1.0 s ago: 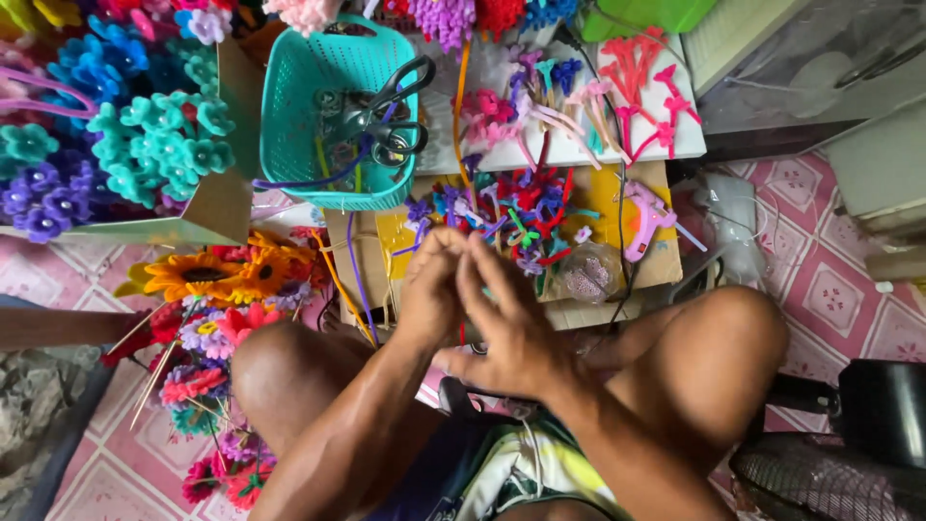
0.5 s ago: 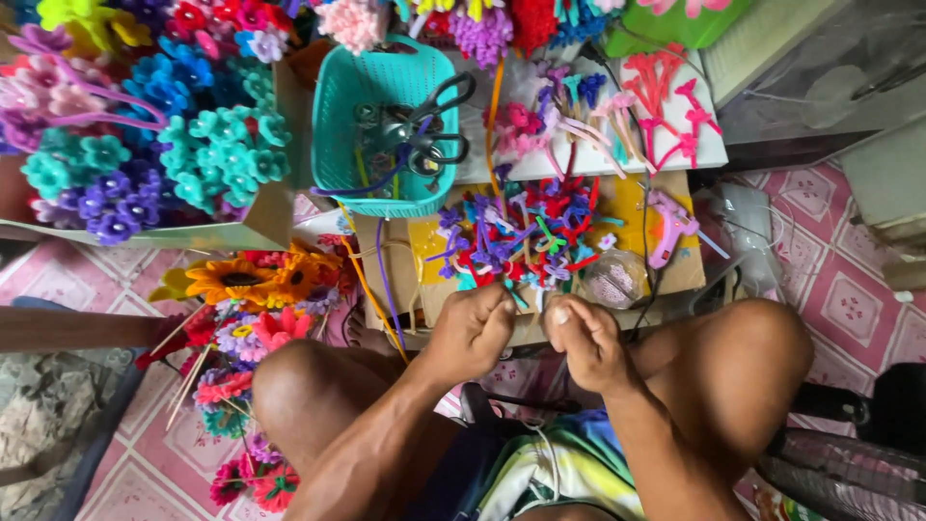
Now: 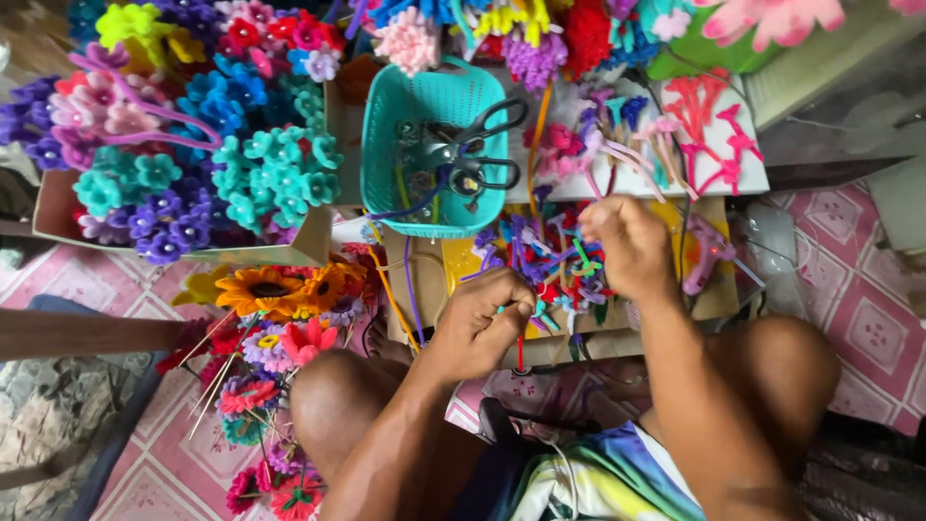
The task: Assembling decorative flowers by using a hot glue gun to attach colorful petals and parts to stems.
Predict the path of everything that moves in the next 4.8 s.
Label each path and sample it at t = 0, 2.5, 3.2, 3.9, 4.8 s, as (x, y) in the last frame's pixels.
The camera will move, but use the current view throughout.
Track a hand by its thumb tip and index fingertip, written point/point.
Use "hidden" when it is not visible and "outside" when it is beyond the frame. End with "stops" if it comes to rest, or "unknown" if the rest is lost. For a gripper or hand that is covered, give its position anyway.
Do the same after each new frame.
hot pink pipe cleaner: hidden hidden (686, 436) (721, 435) (644, 439)
left hand: (528, 302)/(528, 316) (513, 342)/(509, 313) (644, 465)/(654, 479) (614, 515)/(610, 513) (631, 421)/(637, 411)

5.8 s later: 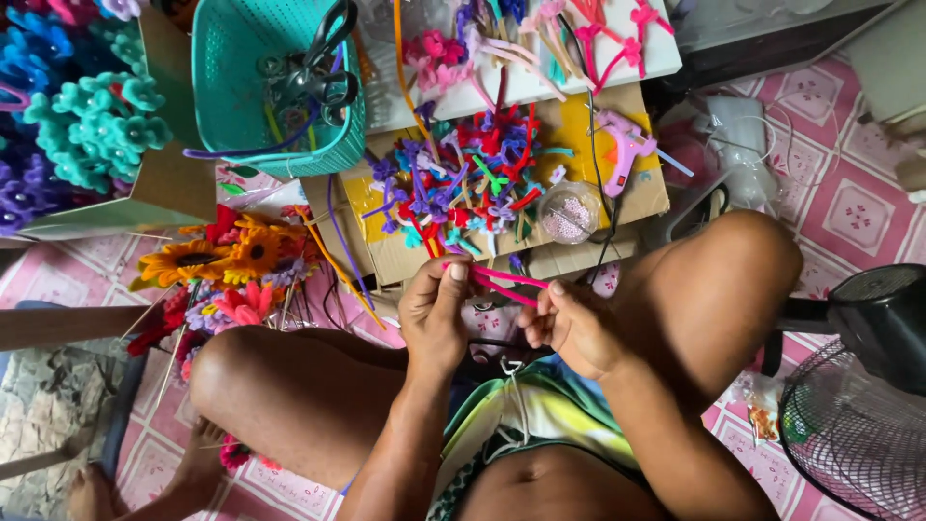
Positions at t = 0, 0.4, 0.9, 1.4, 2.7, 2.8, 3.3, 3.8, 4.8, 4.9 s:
hot pink pipe cleaner: (506, 284) (490, 284) (464, 298) (434, 263) (377, 214) (381, 211) (387, 169) (397, 176) (405, 178) (407, 177)
left hand: (455, 269)/(467, 259) (428, 274)/(446, 265) (397, 269)/(414, 261) (357, 196)/(381, 190) (276, 156)/(298, 143) (283, 157)/(307, 144) (386, 178)/(391, 150) (396, 179)/(406, 161) (387, 171)/(398, 162) (388, 171)/(399, 162)
right hand: (556, 284)/(543, 309) (533, 287)/(523, 276) (502, 307)/(496, 315) (464, 278)/(464, 290) (418, 235)/(413, 217) (425, 229)/(423, 203) (400, 171)/(394, 150) (408, 173)/(405, 167) (416, 200)/(426, 187) (423, 197)/(431, 189)

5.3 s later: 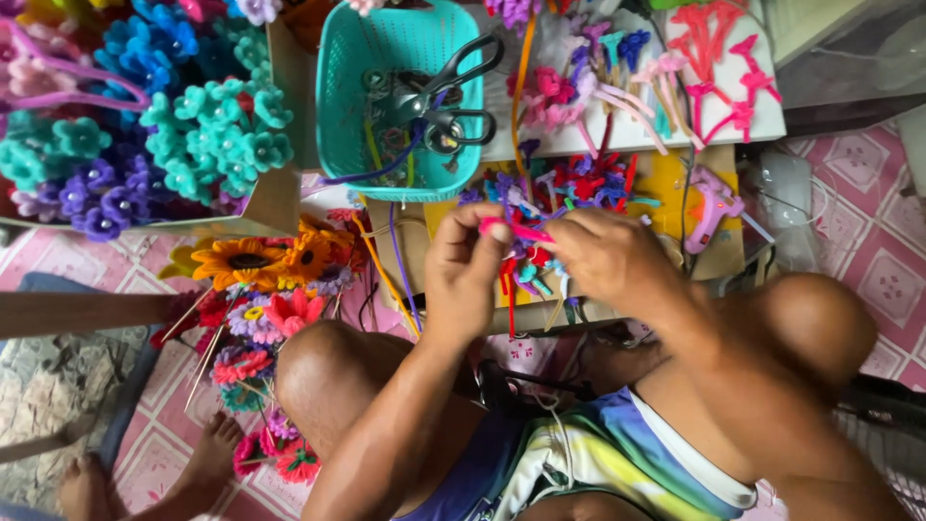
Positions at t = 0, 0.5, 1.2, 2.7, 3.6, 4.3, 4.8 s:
hot pink pipe cleaner: (518, 230) (424, 197) (444, 193) (510, 190) (554, 218) (499, 185) (502, 194)
black-handled scissors: (435, 103) (435, 103) (486, 127) (560, 276) (570, 287) (560, 304) (567, 295)
left hand: (502, 228)/(500, 205) (439, 218)/(443, 189) (444, 206)/(446, 195) (505, 206)/(509, 201) (542, 228)/(557, 235) (490, 185)/(498, 179) (509, 196)/(512, 192)
right hand: (557, 234)/(550, 232) (463, 116)/(450, 77) (561, 162)/(535, 134) (583, 343)/(552, 308) (565, 335)/(557, 338) (559, 362)/(554, 326) (557, 354)/(565, 318)

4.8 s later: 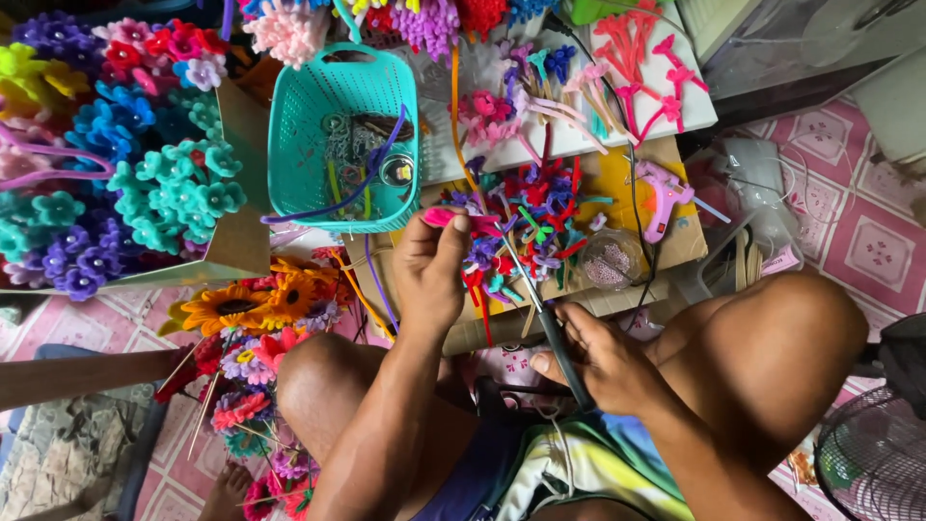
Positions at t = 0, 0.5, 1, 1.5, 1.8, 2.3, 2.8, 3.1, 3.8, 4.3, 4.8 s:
hot pink pipe cleaner: (457, 220) (485, 240) (473, 242) (461, 240) (452, 233) (455, 234) (466, 238) (484, 244) (495, 260) (443, 248) (351, 232)
black-handled scissors: (541, 307) (562, 269) (555, 268) (559, 276) (561, 276) (560, 275) (558, 274) (555, 275) (546, 273) (546, 263) (374, 154)
left hand: (463, 222)/(466, 217) (496, 244)/(501, 239) (487, 250)/(494, 249) (470, 242)/(477, 245) (454, 231)/(462, 232) (456, 235)/(464, 237) (472, 239)/(480, 251) (495, 247)/(501, 259) (506, 266)/(508, 283) (454, 249)/(459, 261) (363, 238)/(368, 231)
right hand: (537, 364)/(543, 329) (567, 325)/(589, 259) (568, 325)/(582, 256) (562, 333)/(587, 255) (567, 339)/(589, 259) (569, 339)/(591, 261) (565, 336)/(590, 260) (566, 329)/(584, 264) (562, 326)/(571, 261) (564, 315)/(569, 251) (405, 170)/(395, 136)

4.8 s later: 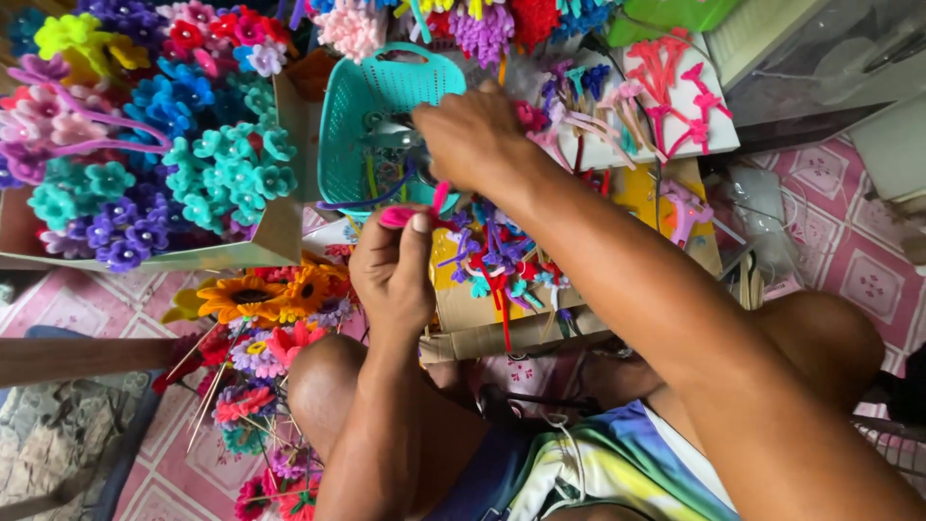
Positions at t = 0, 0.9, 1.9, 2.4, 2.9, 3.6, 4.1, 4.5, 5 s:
hot pink pipe cleaner: (409, 216) (568, 294) (590, 330) (666, 288) (659, 290) (665, 283) (658, 290) stops
black-handled scissors: (417, 145) (446, 160) stops
pink hot glue gun: (686, 208) (686, 208) (686, 208) (686, 208) (686, 208) (686, 208) (686, 208) (700, 230) (781, 245)
left hand: (421, 223)/(426, 217) (589, 297)/(586, 305) (607, 332)/(609, 337) (641, 330)/(626, 306) (634, 336)/(630, 321) (672, 303)/(674, 291) (645, 267)/(647, 270) (626, 289)/(634, 286) (624, 289)/(636, 284)
right hand: (451, 162)/(445, 128) (596, 316)/(593, 318) (616, 355)/(613, 367) (689, 313)/(677, 313) (677, 304)/(671, 291) (685, 295)/(678, 294) (694, 303)/(687, 299) (684, 258)/(690, 266) (742, 269)/(763, 266)

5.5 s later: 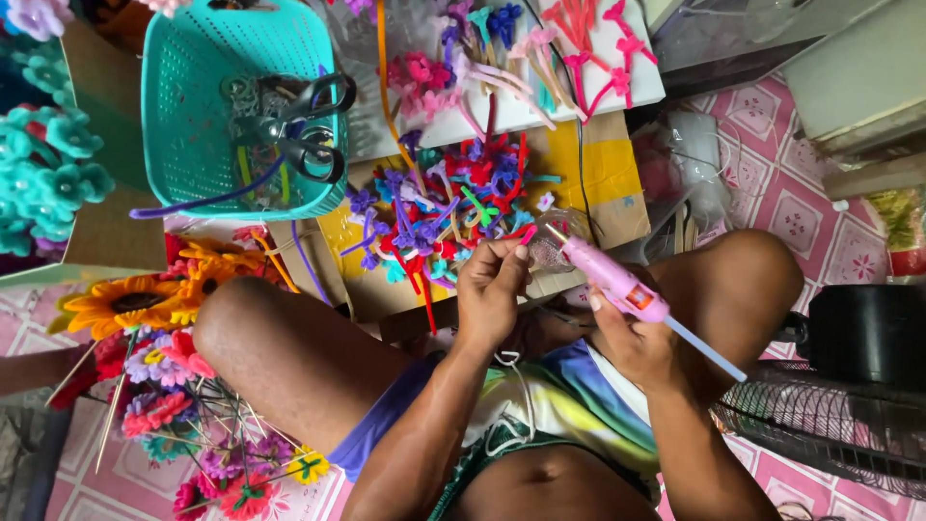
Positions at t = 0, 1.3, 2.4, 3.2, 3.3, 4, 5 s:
pink hot glue gun: (618, 284) (579, 284) (647, 206) (598, 173) stops
short pink pipe cleaner stem: (527, 236) (519, 236) (516, 239) (458, 222) (442, 217) (413, 207) (430, 201)
small pink pipe cleaner flower: hidden hidden hidden hidden hidden (410, 74) (431, 168)
left hand: (523, 249)/(527, 251) (519, 250)/(522, 257) (513, 254)/(516, 254) (451, 238)/(455, 237) (439, 234)/(444, 233) (410, 224)/(413, 220) (425, 218)/(430, 203)
right hand: (589, 305)/(590, 297) (563, 301)/(581, 290) (626, 213)/(632, 216) (618, 170)/(621, 173) (620, 160)/(623, 160) (433, 77)/(423, 70) (445, 155)/(441, 157)

